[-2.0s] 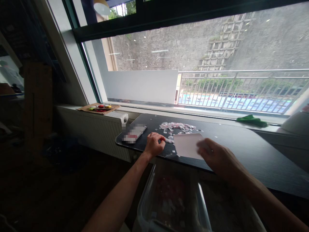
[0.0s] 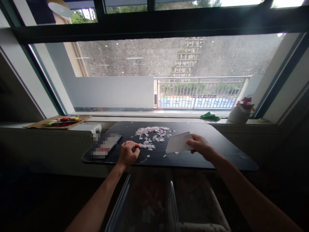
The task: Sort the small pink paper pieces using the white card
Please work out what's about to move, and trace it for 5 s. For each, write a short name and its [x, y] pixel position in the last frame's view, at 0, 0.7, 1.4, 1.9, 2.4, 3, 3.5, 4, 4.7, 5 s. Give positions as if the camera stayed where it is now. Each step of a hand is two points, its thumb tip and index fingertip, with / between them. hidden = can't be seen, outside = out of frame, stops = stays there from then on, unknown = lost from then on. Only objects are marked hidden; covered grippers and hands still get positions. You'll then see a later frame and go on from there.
white card: [180, 142] [173, 144] [196, 143] [196, 151] [198, 154] [194, 149] [169, 143] [169, 144] [170, 144] [169, 146]
left hand: [137, 149]/[140, 149] [137, 149]/[140, 149] [138, 149]/[140, 150] [137, 149]/[140, 150] [137, 149]/[140, 149] [138, 149]/[140, 150] [142, 154]/[147, 153] [146, 153]/[150, 150] [145, 151]/[147, 154] [146, 154]/[150, 152]
right hand: [186, 143]/[184, 141] [180, 144]/[180, 143] [204, 148]/[204, 146] [203, 154]/[204, 152] [206, 157]/[206, 155] [201, 151]/[199, 150] [176, 145]/[175, 144] [177, 146]/[175, 146] stops

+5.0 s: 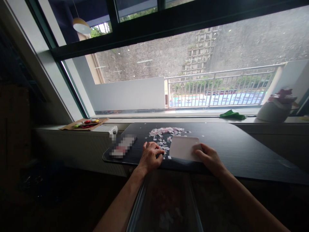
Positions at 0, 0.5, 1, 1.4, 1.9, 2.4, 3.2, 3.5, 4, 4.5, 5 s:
white card: [185, 148] [185, 148] [183, 145] [185, 147] [189, 147] [189, 146] [210, 149] [202, 148] [200, 147] [209, 155] [213, 157]
left hand: [161, 155]/[165, 154] [164, 161]/[169, 160] [158, 152]/[161, 154] [158, 152]/[161, 154] [165, 157]/[169, 152] [166, 159]/[170, 154] [164, 157]/[168, 152] [163, 157]/[167, 152] [162, 156]/[166, 151] [162, 155]/[165, 151] [160, 150]/[163, 151]
right hand: [195, 150]/[192, 149] [194, 151]/[191, 150] [190, 149]/[189, 148] [195, 150]/[193, 150] [199, 149]/[196, 147] [198, 149]/[195, 147] [221, 151]/[217, 149] [212, 151]/[211, 147] [208, 151]/[208, 146] [220, 158]/[217, 154] [226, 160]/[221, 155]

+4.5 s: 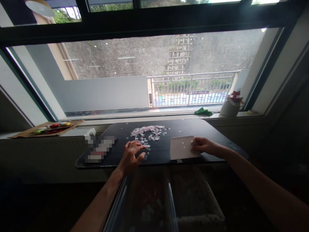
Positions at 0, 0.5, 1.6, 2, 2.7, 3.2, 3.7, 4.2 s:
white card: [184, 148] [187, 148] [159, 142] [159, 146] [163, 151] [168, 138] [163, 140] [167, 140]
left hand: [143, 153]/[146, 148] [141, 149]/[145, 149] [137, 147]/[141, 150] [137, 147]/[141, 150] [136, 148]/[141, 149] [137, 147]/[141, 149] [141, 149]/[145, 149] [145, 154]/[148, 153]
right hand: [191, 149]/[190, 146] [195, 150]/[193, 146] [164, 145]/[166, 142] [166, 149]/[165, 145] [170, 152]/[169, 149] [173, 141]/[172, 138] [169, 143]/[169, 140] [174, 142]/[174, 141]

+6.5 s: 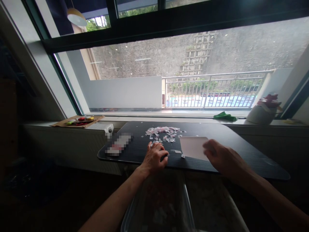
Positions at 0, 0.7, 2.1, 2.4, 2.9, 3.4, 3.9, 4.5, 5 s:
white card: [195, 148] [211, 145] [194, 148] [179, 146] [179, 154] [174, 152] [176, 144] [175, 142] [180, 144]
left hand: [167, 157]/[169, 155] [157, 148]/[159, 144] [151, 144]/[154, 144] [149, 149]/[152, 148] [149, 149]/[153, 148] [148, 149]/[153, 148] [148, 148]/[151, 147] [148, 148]/[151, 145] [154, 155]/[159, 152]
right hand: [205, 150]/[203, 148] [221, 150]/[222, 149] [202, 151]/[200, 148] [188, 150]/[187, 148] [187, 158]/[185, 154] [182, 155]/[180, 151] [184, 148]/[183, 144] [184, 144]/[182, 141] [188, 147]/[186, 145]

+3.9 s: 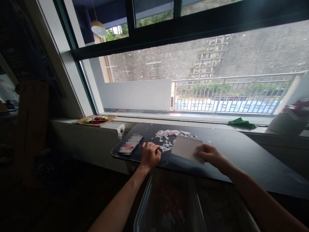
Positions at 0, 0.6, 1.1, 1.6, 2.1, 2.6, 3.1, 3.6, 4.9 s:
white card: [187, 149] [186, 147] [191, 150] [192, 150] [194, 149] [196, 148] [203, 147] [195, 148] [193, 150]
left hand: [158, 150]/[161, 150] [158, 150]/[161, 148] [164, 158]/[169, 156] [170, 160]/[174, 154] [171, 161]/[176, 154] stops
right hand: [195, 154]/[194, 150] [195, 150]/[193, 146] [201, 154]/[197, 151] [202, 153]/[199, 151] [203, 153]/[200, 150] [204, 152]/[202, 149] [212, 151]/[210, 149] [203, 152]/[201, 150] [203, 154]/[200, 152]

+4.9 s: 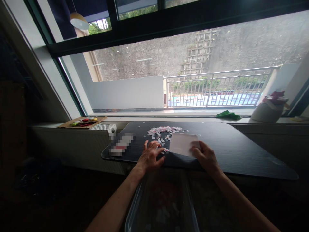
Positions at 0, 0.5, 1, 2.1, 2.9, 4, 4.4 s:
white card: [184, 144] [184, 141] [185, 142] [187, 142] [189, 141] [186, 143] [199, 143]
right hand: [193, 147]/[191, 145] [191, 146]/[190, 143] [192, 146]/[191, 143] [194, 146]/[192, 143] [198, 145]/[196, 144] [194, 147]/[192, 144] [208, 145]/[207, 142]

